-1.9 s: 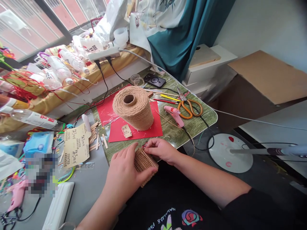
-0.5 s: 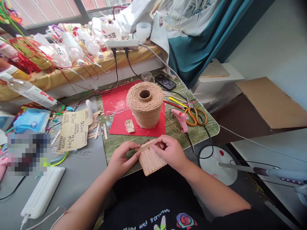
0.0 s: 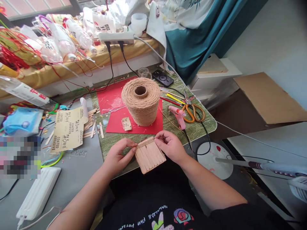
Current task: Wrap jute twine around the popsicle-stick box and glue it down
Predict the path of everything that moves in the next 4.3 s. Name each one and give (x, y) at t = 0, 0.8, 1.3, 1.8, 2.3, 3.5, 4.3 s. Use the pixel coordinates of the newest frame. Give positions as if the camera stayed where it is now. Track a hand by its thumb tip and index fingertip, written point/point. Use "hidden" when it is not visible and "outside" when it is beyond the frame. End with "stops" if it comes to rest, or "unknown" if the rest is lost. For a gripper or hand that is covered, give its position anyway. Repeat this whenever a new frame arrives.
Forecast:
popsicle-stick box: (150, 155) (154, 156) (153, 155) (149, 162) (147, 160) (157, 154) (158, 155)
strand of jute twine: (147, 141) (154, 137) (156, 140) (155, 142) (151, 141) (156, 142) (156, 141)
left hand: (134, 148)/(135, 148) (155, 147)/(154, 136) (153, 166)/(150, 135) (150, 178)/(138, 147) (148, 177)/(136, 145) (150, 169)/(146, 142) (147, 146)/(147, 145)
right hand: (155, 140)/(155, 139) (156, 138)/(153, 138) (156, 140)/(157, 142) (157, 144)/(158, 145) (153, 142)/(149, 139) (163, 143)/(162, 146) (161, 141)/(163, 140)

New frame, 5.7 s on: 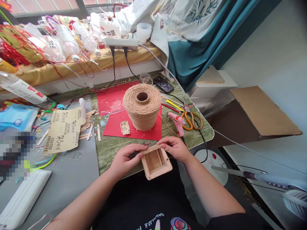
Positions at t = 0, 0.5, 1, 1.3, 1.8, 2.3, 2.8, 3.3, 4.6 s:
popsicle-stick box: (156, 161) (142, 168) (136, 156) (135, 153) (135, 151) (138, 152) (140, 156) (140, 160) (139, 161)
strand of jute twine: (153, 147) (147, 152) (144, 157) (142, 158) (143, 155) (145, 152) (146, 151) (146, 148) (147, 147)
left hand: (142, 154)/(147, 149) (138, 152)/(139, 149) (143, 165)/(136, 139) (141, 163)/(136, 141) (139, 158)/(137, 142) (138, 159)/(143, 146) (137, 158)/(147, 148) (142, 152)/(148, 146) (141, 173)/(145, 152)
right hand: (160, 146)/(157, 144) (154, 156)/(154, 154) (142, 160)/(145, 159) (141, 162)/(145, 160) (144, 160)/(144, 155) (145, 157)/(145, 153) (147, 156)/(145, 153) (147, 152)/(146, 149) (149, 150)/(149, 149)

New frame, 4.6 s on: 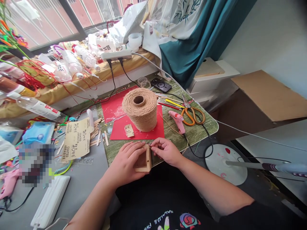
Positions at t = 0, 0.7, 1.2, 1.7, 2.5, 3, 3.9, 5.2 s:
popsicle-stick box: (143, 160) (143, 160) (144, 160) (144, 160) (143, 161) (145, 162) (148, 163) (148, 163)
strand of jute twine: (150, 146) (149, 146) (151, 147) (150, 146) (148, 145) (148, 145) (150, 145) (159, 157)
left hand: (146, 171)/(148, 150) (146, 170)/(149, 148) (147, 170)/(149, 148) (147, 170)/(148, 147) (141, 148)/(143, 147) (145, 150)/(146, 147) (144, 149)/(142, 151) (144, 148)/(149, 144)
right hand: (151, 148)/(152, 147) (150, 148)/(152, 147) (153, 149)/(154, 149) (153, 146)/(153, 146) (151, 146)/(147, 145) (152, 146)/(148, 145) (155, 146)/(153, 147) (166, 167)/(161, 165)

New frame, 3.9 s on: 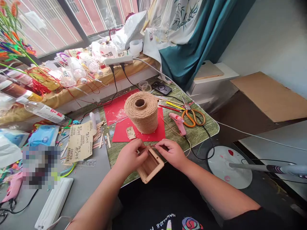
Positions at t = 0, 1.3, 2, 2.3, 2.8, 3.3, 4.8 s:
strand of jute twine: (151, 147) (161, 159) (164, 161) (164, 162) (164, 163) (163, 162) (159, 160)
left hand: (145, 151)/(143, 153) (145, 149)/(150, 145) (146, 149)/(151, 145) (146, 149)/(151, 146) (147, 149)/(151, 146) (147, 149)/(151, 146) (142, 150)/(148, 146)
right hand: (156, 147)/(155, 149) (167, 168)/(162, 166) (168, 166)/(166, 168) (168, 166)/(166, 168) (167, 167)/(167, 170) (167, 165)/(168, 169) (165, 166)/(165, 164)

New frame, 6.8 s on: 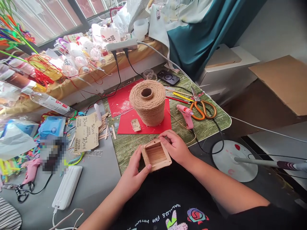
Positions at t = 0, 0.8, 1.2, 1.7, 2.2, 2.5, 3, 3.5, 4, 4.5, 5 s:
popsicle-stick box: (156, 155) (151, 158) (151, 154) (145, 164) (141, 160) (143, 158) (146, 158) stops
strand of jute twine: (159, 138) (170, 177) (167, 173) (158, 159) (154, 142) (154, 140) (153, 143) stops
left hand: (149, 164)/(144, 145) (136, 170)/(145, 170) (145, 171)/(134, 152) (138, 160)/(141, 146) (139, 150)/(144, 148) (142, 151)/(143, 142) (147, 145)/(147, 144) (145, 146)/(147, 142) (145, 147)/(147, 147) (145, 145)/(147, 143) (148, 143)/(149, 142)
right hand: (160, 139)/(159, 140) (167, 162)/(160, 149) (166, 159)/(162, 146) (162, 168)/(158, 151) (162, 140)/(161, 143) (160, 140)/(158, 140) (158, 144)/(159, 127) (154, 143)/(151, 144) (153, 143)/(152, 146) (153, 142)/(152, 144) (155, 142)/(153, 143)

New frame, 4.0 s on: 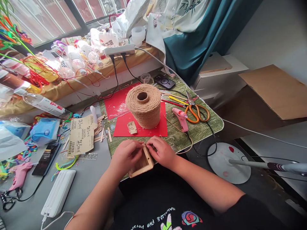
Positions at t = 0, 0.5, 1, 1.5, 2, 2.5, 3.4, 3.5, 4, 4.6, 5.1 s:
pink hot glue gun: (181, 118) (181, 118) (181, 118) (181, 118) (181, 118) (181, 118) (186, 116) (186, 116) (167, 150) (165, 151) (167, 151)
strand of jute twine: (145, 144) (146, 144) (147, 144) (148, 145) (143, 142) (155, 144) (158, 142) (158, 142) (146, 141) stops
left hand: (140, 150)/(142, 149) (140, 147)/(142, 146) (143, 145)/(145, 145) (143, 147)/(144, 145) (141, 147)/(143, 143) (141, 147)/(145, 144) (140, 144)/(142, 141) stops
right hand: (149, 146)/(147, 148) (149, 145)/(147, 147) (150, 145)/(148, 146) (151, 145)/(150, 145) (145, 140)/(144, 142) (166, 146)/(163, 142) unknown

